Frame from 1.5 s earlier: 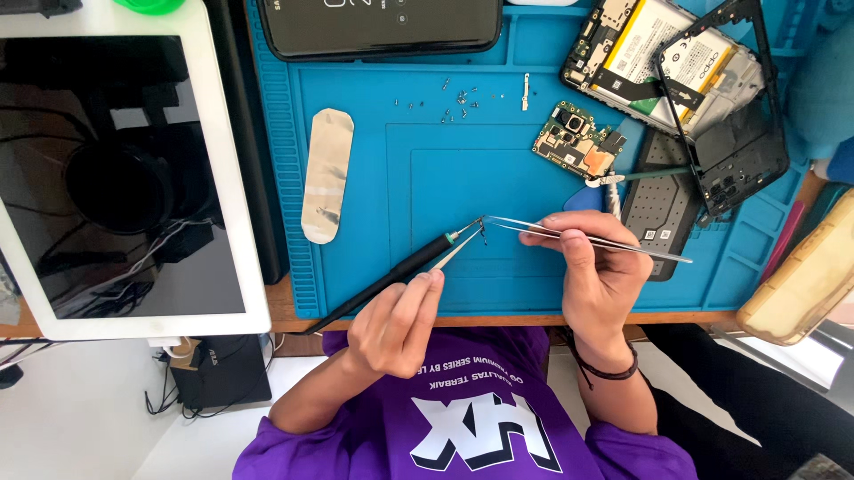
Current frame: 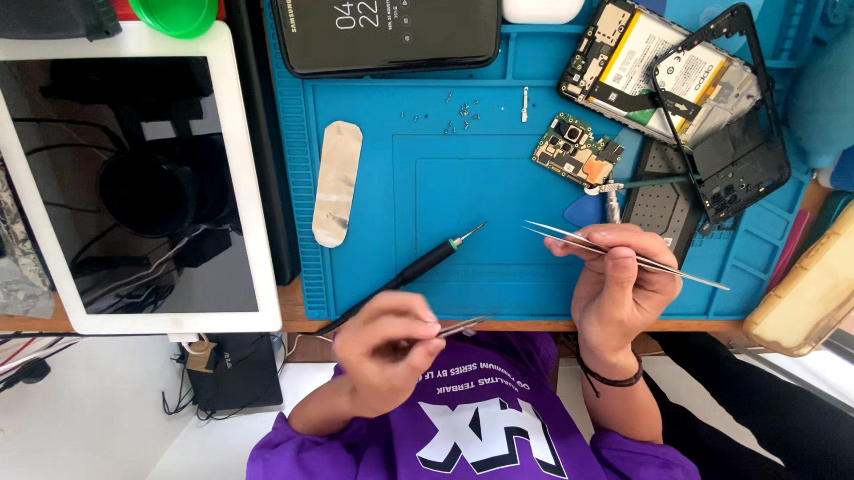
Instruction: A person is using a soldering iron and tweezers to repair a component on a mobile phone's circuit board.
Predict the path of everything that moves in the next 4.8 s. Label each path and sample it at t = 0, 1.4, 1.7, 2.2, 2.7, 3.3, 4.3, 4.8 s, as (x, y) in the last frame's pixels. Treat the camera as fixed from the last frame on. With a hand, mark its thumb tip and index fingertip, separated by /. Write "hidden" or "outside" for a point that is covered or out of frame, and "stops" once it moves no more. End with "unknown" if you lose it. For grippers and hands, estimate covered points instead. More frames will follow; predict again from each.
short metal tweezers: (440, 332) (447, 257) (449, 257) (450, 258) (454, 264) (454, 264) (453, 254) (452, 255)
long metal tweezers: (626, 256) (584, 249) (584, 248) (587, 252) (589, 235) (593, 232) (588, 244) (579, 254)
tiny black flex component: (471, 329) (480, 227) (480, 229) (481, 227) (487, 235) (488, 232) (486, 223) (485, 223)
left hand: (439, 336)/(435, 332) (437, 277)/(448, 273) (438, 278)/(448, 276) (441, 274)/(449, 276) (442, 279)/(452, 284) (443, 281)/(454, 284) (443, 278)/(452, 272) (441, 275)/(450, 271)
right hand: (624, 248)/(596, 238) (554, 237)/(534, 234) (556, 235)/(537, 233) (555, 236)/(536, 235) (574, 223)/(547, 231) (579, 215)/(555, 228) (561, 227)/(535, 228) (546, 238)/(528, 235)

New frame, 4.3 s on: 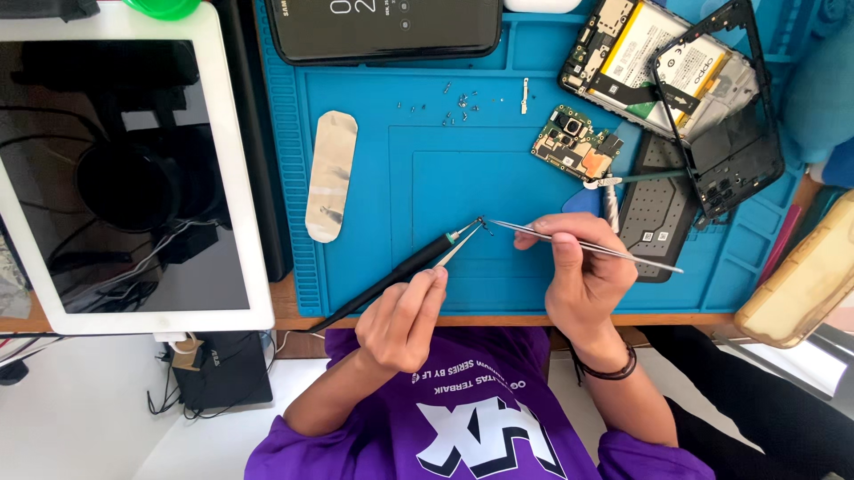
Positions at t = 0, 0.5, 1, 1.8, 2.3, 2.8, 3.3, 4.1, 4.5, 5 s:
long metal tweezers: (586, 245) (577, 255) (575, 254) (575, 256) (574, 257) (574, 256) (573, 256) (572, 256) (572, 254) (591, 252)
right hand: (560, 228)/(533, 228) (544, 239)/(526, 235) (543, 237)/(525, 237) (543, 241)/(525, 238) (544, 240)/(525, 237) (541, 241)/(525, 236) (542, 242)/(524, 236) (540, 242)/(524, 237) (542, 239)/(525, 237) (564, 237)/(540, 235)

